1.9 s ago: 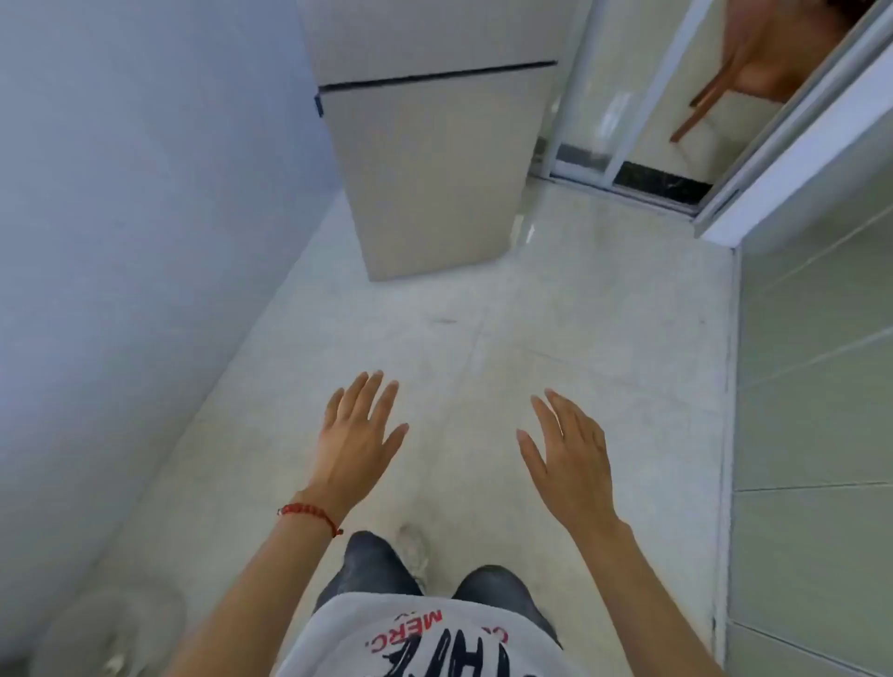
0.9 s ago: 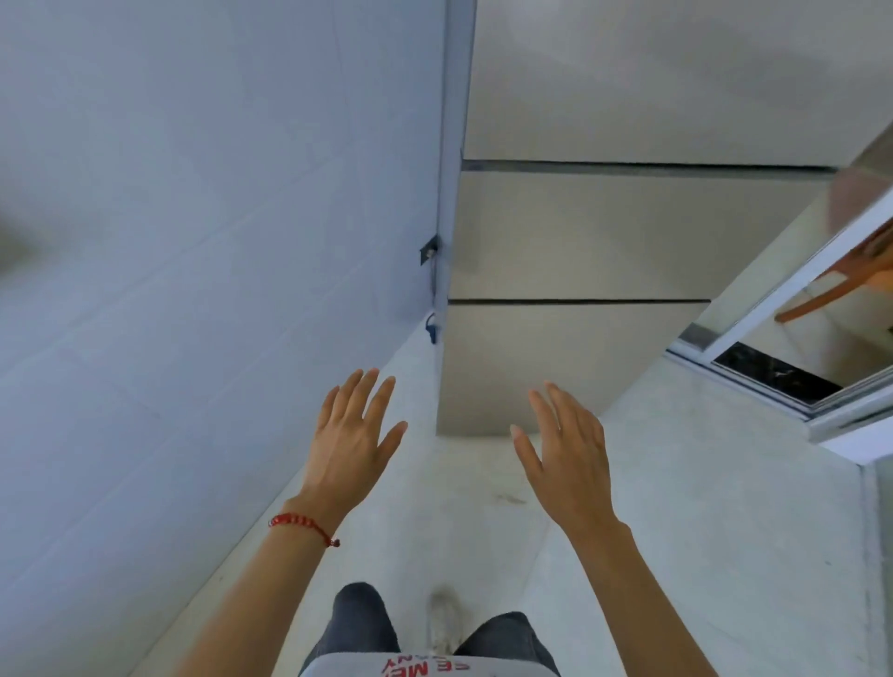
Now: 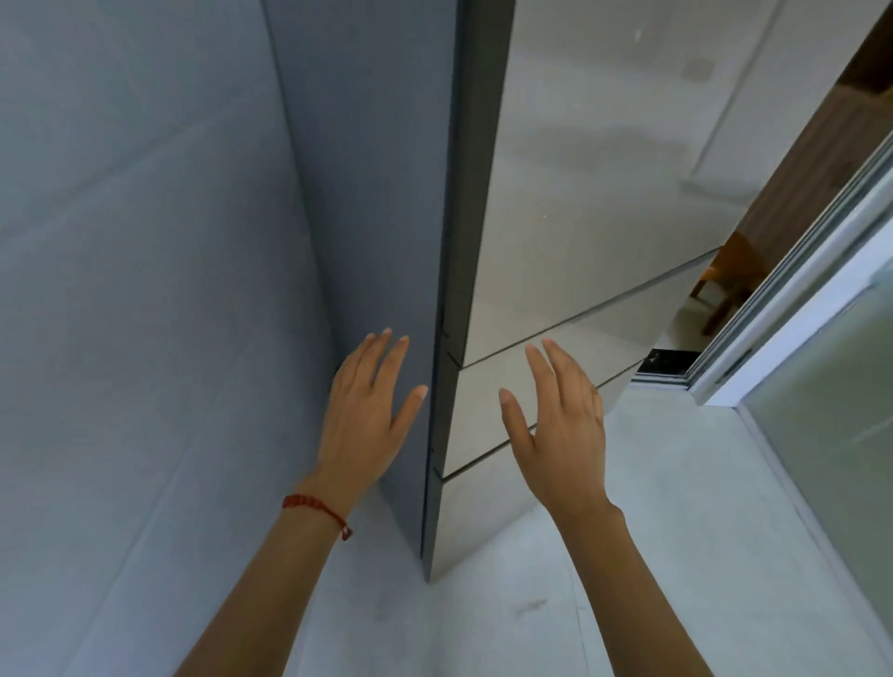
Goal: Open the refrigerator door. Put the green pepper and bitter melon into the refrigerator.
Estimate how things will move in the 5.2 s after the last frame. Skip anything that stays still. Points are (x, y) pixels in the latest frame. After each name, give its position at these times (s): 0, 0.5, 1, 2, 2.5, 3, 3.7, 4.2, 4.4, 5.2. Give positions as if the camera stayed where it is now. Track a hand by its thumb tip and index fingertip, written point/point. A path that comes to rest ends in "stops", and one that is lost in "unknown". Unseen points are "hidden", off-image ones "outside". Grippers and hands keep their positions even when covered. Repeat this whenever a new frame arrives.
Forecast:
upper refrigerator door: (628, 147) (628, 147) (645, 127) (763, 91) outside outside outside outside outside hidden
left hand: (426, 378)/(403, 339) (425, 302)/(404, 258) (437, 267)/(407, 216) (440, 275)/(408, 221) (488, 304)/(461, 250) (776, 516)/(747, 437) outside outside outside outside
right hand: (506, 386)/(530, 346) (465, 327)/(519, 283) (452, 301)/(526, 270) (553, 393)/(628, 355) (800, 521)/outside outside outside outside unknown

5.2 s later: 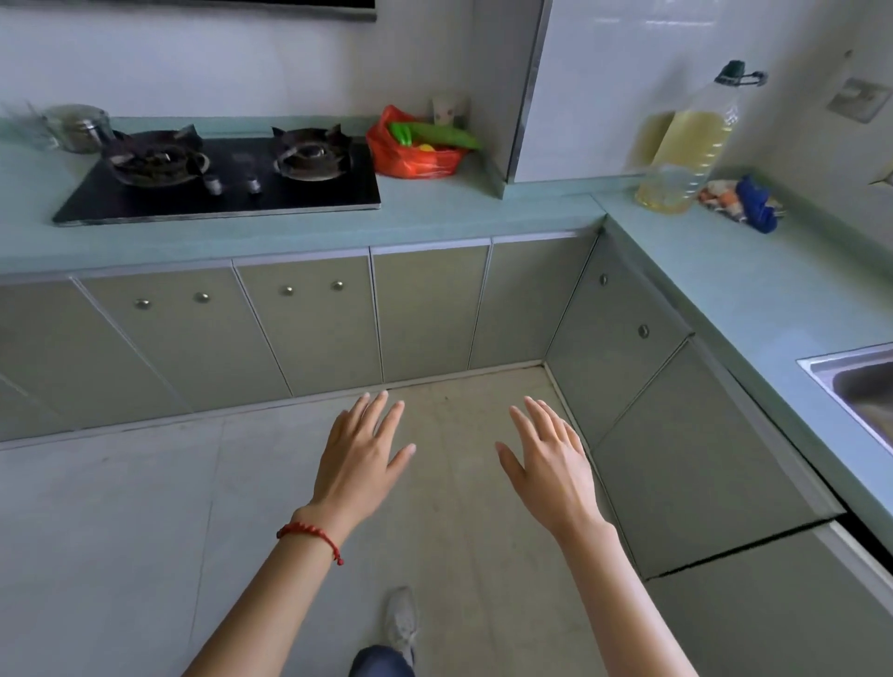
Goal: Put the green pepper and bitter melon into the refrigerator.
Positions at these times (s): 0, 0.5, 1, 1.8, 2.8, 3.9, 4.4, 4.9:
green bell pepper: (400, 134) (400, 134) (400, 134) (400, 134) (401, 143) (400, 116) (390, 128) (372, 162)
long green bitter melon: (442, 135) (442, 135) (442, 135) (442, 135) (435, 135) (436, 120) (433, 109) (415, 122)
left hand: (409, 445)/(392, 421) (409, 284)/(397, 278) (433, 193)/(417, 193) (408, 123)/(398, 118) (409, 130)/(388, 127) (404, 104)/(400, 103) (391, 119)/(382, 112) (374, 147)/(355, 148)
right hand: (503, 440)/(517, 422) (480, 286)/(492, 283) (486, 194)/(492, 195) (446, 129)/(454, 131) (435, 140)/(438, 130) (442, 127)/(445, 126) (431, 112)/(433, 109) (413, 126)/(410, 121)

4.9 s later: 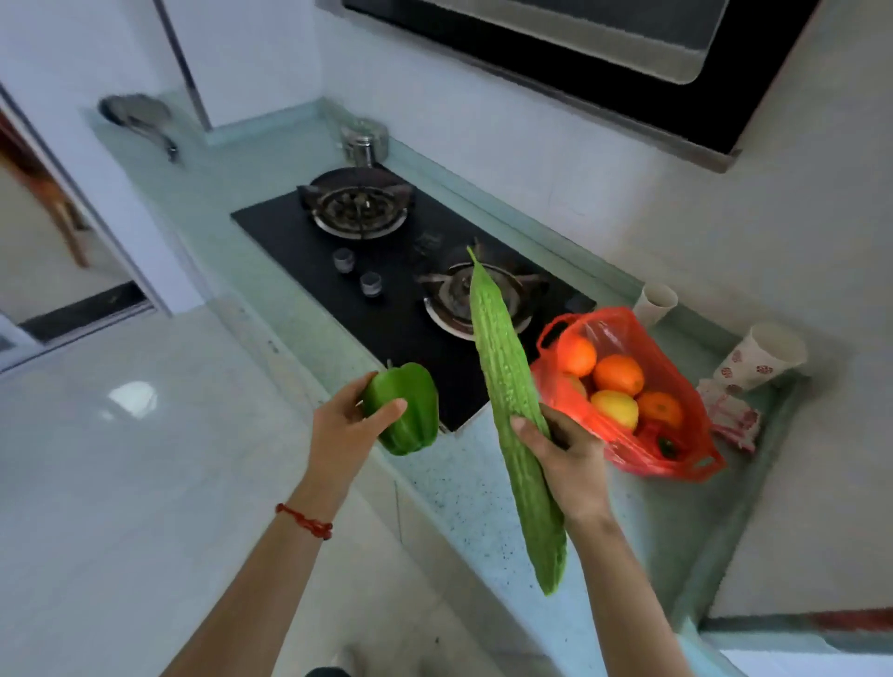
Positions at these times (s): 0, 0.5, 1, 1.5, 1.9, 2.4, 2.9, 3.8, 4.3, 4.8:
green bell pepper: (403, 408) (88, 553) outside outside outside hidden hidden hidden hidden hidden
long green bitter melon: (516, 419) (237, 499) outside outside outside outside hidden hidden hidden hidden
left hand: (402, 401)/(385, 373) (56, 557)/(27, 527) outside outside unknown
right hand: (509, 420)/(513, 408) (228, 502)/(231, 483) outside outside outside unknown

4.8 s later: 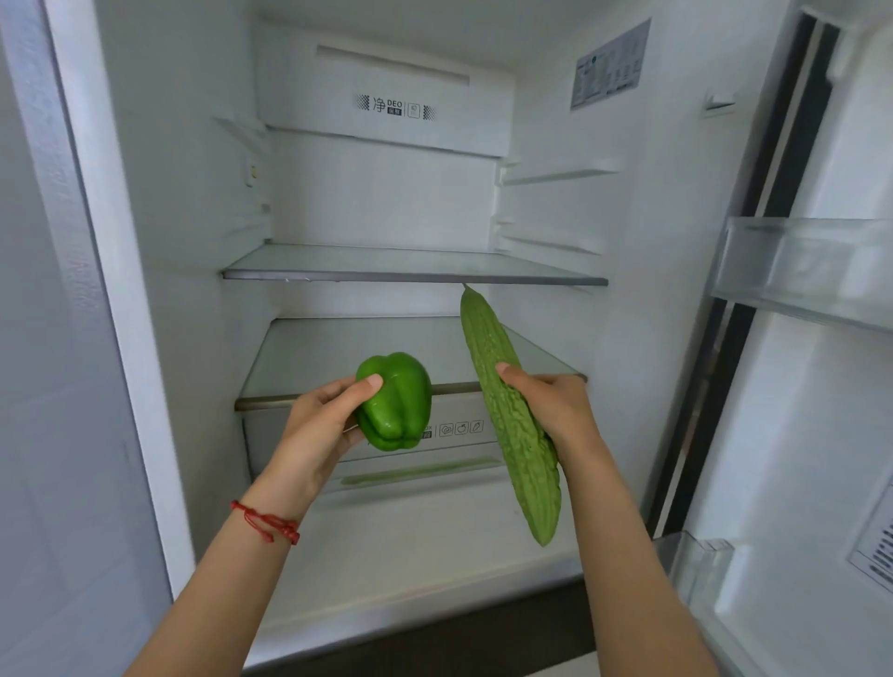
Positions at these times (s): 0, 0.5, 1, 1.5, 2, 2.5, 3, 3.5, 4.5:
green bell pepper: (393, 401) (395, 407) (387, 395) (385, 381) (382, 375) (398, 358) (426, 208) (427, 226) (426, 222)
long green bitter melon: (512, 412) (525, 419) (508, 365) (485, 356) (477, 342) stops
left hand: (377, 377)/(386, 378) (380, 381)/(389, 385) (370, 371)/(382, 373) (368, 360)/(378, 361) (366, 355)/(374, 352) (380, 336)/(390, 339) (436, 192)/(409, 172) (445, 235)/(413, 193) (444, 271)/(427, 235)
right hand: (494, 365)/(498, 395) (506, 371)/(510, 400) (486, 323)/(506, 347) (459, 327)/(494, 326) (454, 316)/(488, 319) (492, 312)/(491, 323) (512, 309)/(508, 305) (500, 329)/(501, 310) (498, 366)/(503, 342)

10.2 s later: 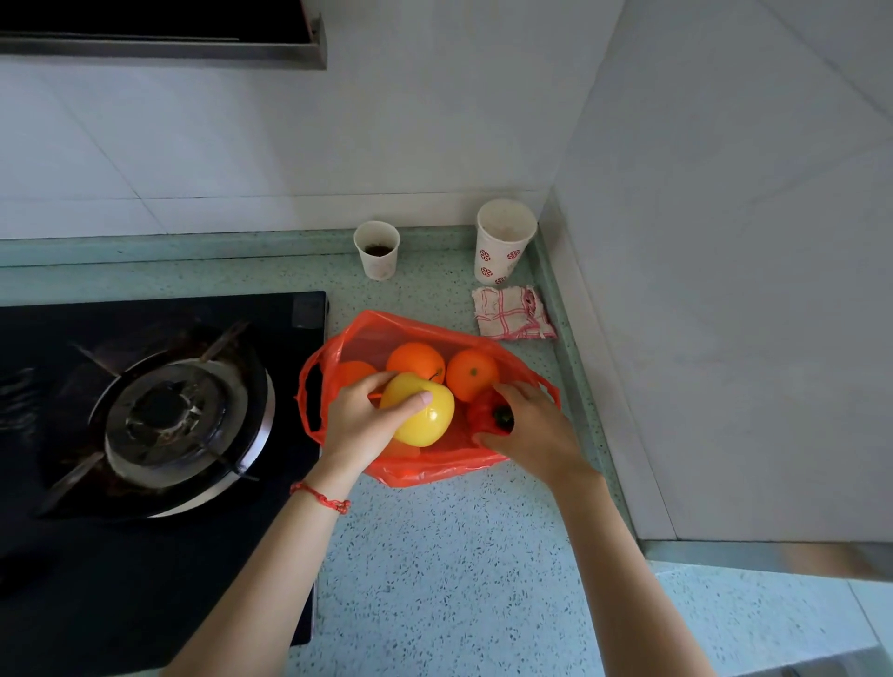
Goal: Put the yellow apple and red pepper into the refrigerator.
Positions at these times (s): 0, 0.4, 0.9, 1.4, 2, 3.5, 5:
yellow apple: (419, 409) (396, 411) (289, 511) outside hidden hidden hidden
red bell pepper: (491, 416) (484, 411) (431, 464) outside hidden hidden hidden
left hand: (432, 392)/(412, 373) (405, 400)/(393, 369) (281, 510)/(279, 451) outside unknown
right hand: (473, 433)/(493, 376) (471, 421)/(509, 365) (421, 485)/(457, 412) outside/(237, 648) unknown

